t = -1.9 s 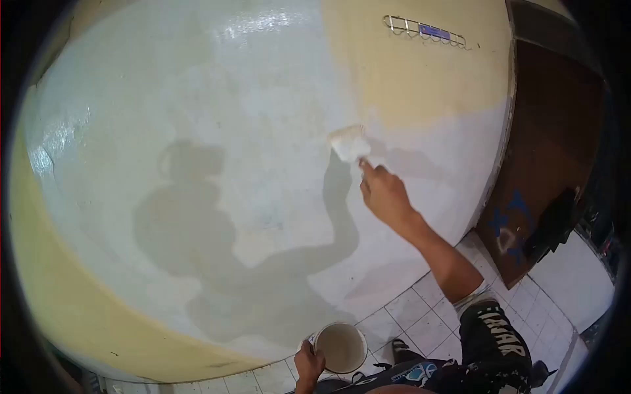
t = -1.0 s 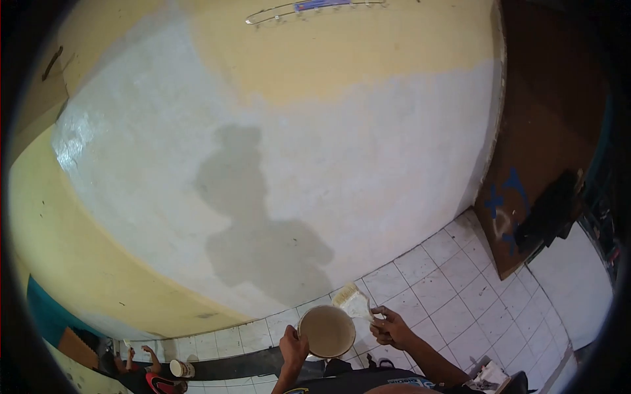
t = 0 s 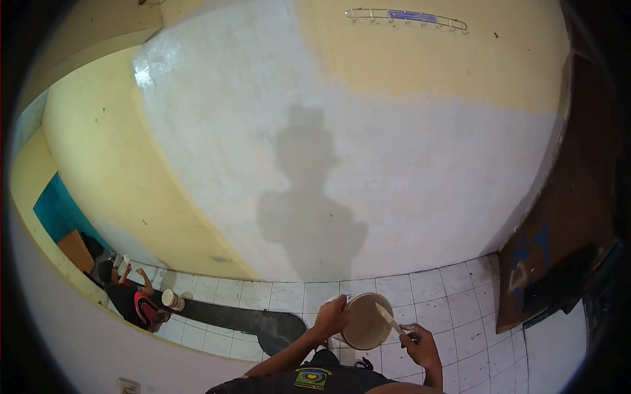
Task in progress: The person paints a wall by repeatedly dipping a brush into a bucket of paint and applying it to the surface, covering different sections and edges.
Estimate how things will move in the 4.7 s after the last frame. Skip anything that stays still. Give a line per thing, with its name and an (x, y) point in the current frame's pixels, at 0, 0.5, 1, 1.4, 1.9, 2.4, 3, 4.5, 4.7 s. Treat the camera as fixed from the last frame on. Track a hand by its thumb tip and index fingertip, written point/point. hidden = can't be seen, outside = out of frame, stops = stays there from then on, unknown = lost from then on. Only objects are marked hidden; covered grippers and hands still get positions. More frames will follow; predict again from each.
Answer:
white paintbrush: (388, 318) (385, 327) (383, 335) (383, 327) (376, 324) (370, 320) (399, 325) hidden hidden
small white paint bucket: (366, 321) (369, 325) (382, 335) (379, 338) (376, 338) (377, 337) (376, 317) (285, 235) (284, 232)
left hand: (347, 312)/(343, 306) (351, 310)/(348, 306) (366, 316)/(364, 313) (364, 321)/(359, 317) (355, 320)/(349, 316) (357, 319)/(352, 315) (356, 303)/(347, 305) (268, 228)/(270, 233) (269, 225)/(271, 230)
right hand: (402, 337)/(402, 332) (403, 341)/(402, 335) (395, 344)/(387, 338) (384, 343)/(381, 332) (373, 339)/(370, 328) (370, 338)/(370, 336) (420, 338)/(413, 338) outside outside

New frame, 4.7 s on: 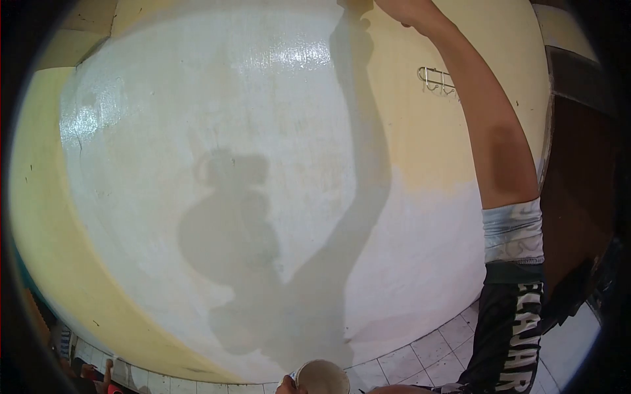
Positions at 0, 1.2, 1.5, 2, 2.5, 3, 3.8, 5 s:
white paintbrush: hidden hidden (372, 114) (379, 93) (385, 142) (387, 187) (371, 43) hidden
right hand: outside (386, 9)/(391, 11) (394, 126)/(396, 111) (400, 78)/(398, 78) (387, 54)/(392, 54) (410, 192)/(406, 184) (381, 57)/(385, 53) unknown

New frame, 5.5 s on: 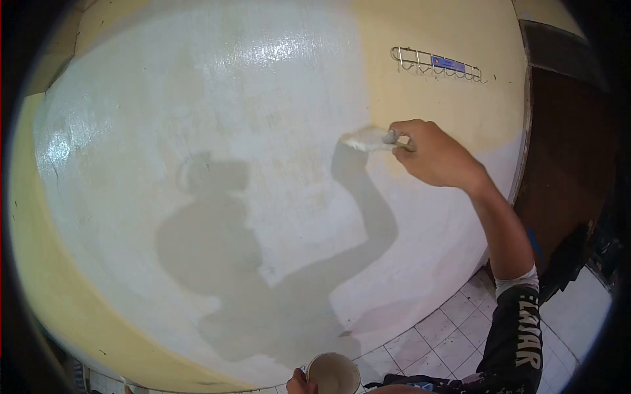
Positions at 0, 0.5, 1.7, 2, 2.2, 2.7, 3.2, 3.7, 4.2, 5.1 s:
white paintbrush: (372, 139) hidden (356, 132) (358, 137) (366, 203) (362, 181) (359, 134) (370, 247) (383, 117) (375, 181)
small white paint bucket: (332, 376) (334, 373) (345, 380) stops
left hand: (309, 380)/(305, 378) (303, 371)/(311, 374) (324, 381)/(318, 383) (325, 382)/(318, 383) (322, 383)/(316, 386) (321, 381)/(315, 382) (326, 383)/(319, 386) (326, 379)/(317, 384) stops
right hand: (400, 149)/(395, 138) outside (378, 135)/(379, 126) (374, 168)/(374, 159) (375, 236)/(374, 217) (380, 194)/(380, 185) (374, 166)/(371, 152) (384, 260)/(381, 254) (388, 127)/(384, 114) (397, 186)/(396, 178)

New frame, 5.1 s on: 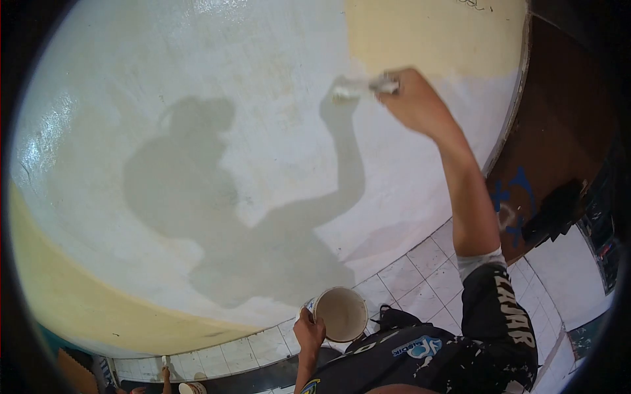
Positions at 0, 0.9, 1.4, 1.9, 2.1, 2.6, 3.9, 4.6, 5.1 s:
white paintbrush: (355, 89) (366, 138) (437, 298) (507, 322) (514, 336) (520, 339) (511, 361) (499, 360) (490, 359)
small white paint bucket: (339, 314) (348, 323) (380, 345) (450, 364) (466, 367) (484, 365) (509, 359) stops
left hand: (318, 317)/(312, 320) (328, 326)/(322, 328) (357, 355)/(350, 363) (429, 377)/(423, 383) (447, 377)/(441, 381) (470, 372)/(463, 376) (497, 362)/(493, 367) (498, 367)/(497, 369) (499, 365)/(497, 370)
right hand: (382, 94)/(381, 86) (381, 166)/(377, 151) (454, 311)/(446, 303) (516, 333)/(514, 326) (523, 344)/(520, 337) (529, 346)/(527, 338) (521, 361)/(516, 359) (495, 359)/(490, 354) (492, 369)/(489, 367)

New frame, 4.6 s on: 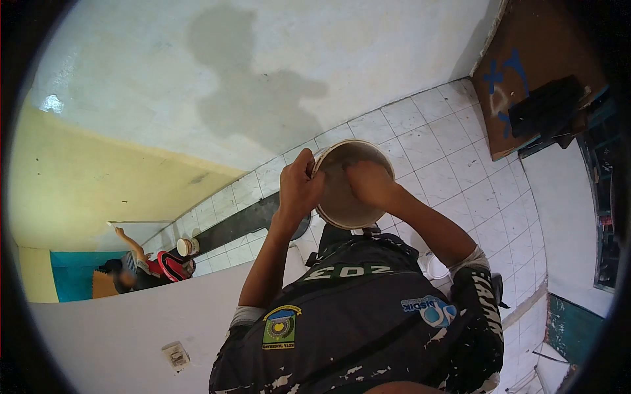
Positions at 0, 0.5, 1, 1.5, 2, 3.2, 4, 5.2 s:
white paintbrush: (343, 176) (332, 170) (338, 162) (343, 174) (361, 176) hidden hidden hidden
small white paint bucket: (352, 184) (353, 179) (345, 179) (336, 179) (325, 172) (227, 103) (220, 97) (222, 92)
left hand: (317, 171)/(308, 170) (316, 169)/(306, 170) (308, 170)/(299, 172) (302, 170)/(293, 174) (294, 165)/(286, 170) (214, 109)/(209, 114) (207, 104)/(206, 111) (208, 100)/(207, 106)
right hand: (354, 183)/(349, 173) (335, 188)/(334, 184) (352, 181)/(347, 176) (366, 177)/(359, 165) (391, 188)/(378, 187) unknown

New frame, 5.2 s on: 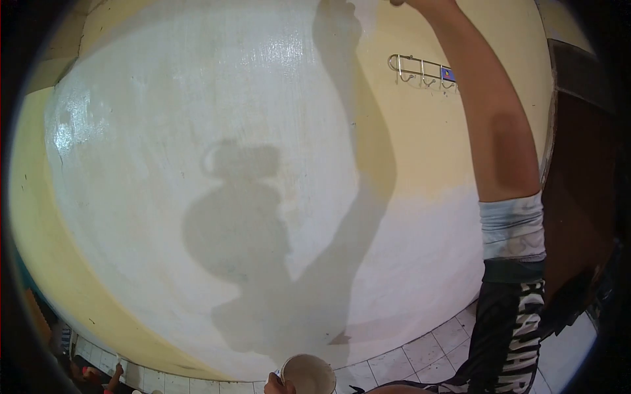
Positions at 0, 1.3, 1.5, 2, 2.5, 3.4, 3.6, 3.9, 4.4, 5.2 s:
white paintbrush: hidden (355, 42) (366, 139) (367, 155) (367, 159) (368, 168) (362, 84) (360, 77) (367, 270) hidden
small white paint bucket: (307, 377) (312, 379) (309, 379) (309, 380) (314, 380) (313, 388) (314, 391) (313, 391) outside outside
left hand: (286, 380)/(282, 385) (292, 379)/(286, 381) (289, 380)/(283, 381) (289, 380)/(282, 382) (294, 382)/(288, 382) (291, 389)/(285, 389) (293, 389)/(286, 391) (293, 392)/(285, 393) outside outside
right hand: outside (378, 60)/(377, 51) (386, 172)/(386, 165) (394, 150)/(389, 144) (377, 18)/(376, 20) (392, 172)/(391, 162) (389, 85)/(389, 82) (383, 106)/(383, 94) (382, 278)/(383, 271) (391, 111)/(391, 93)

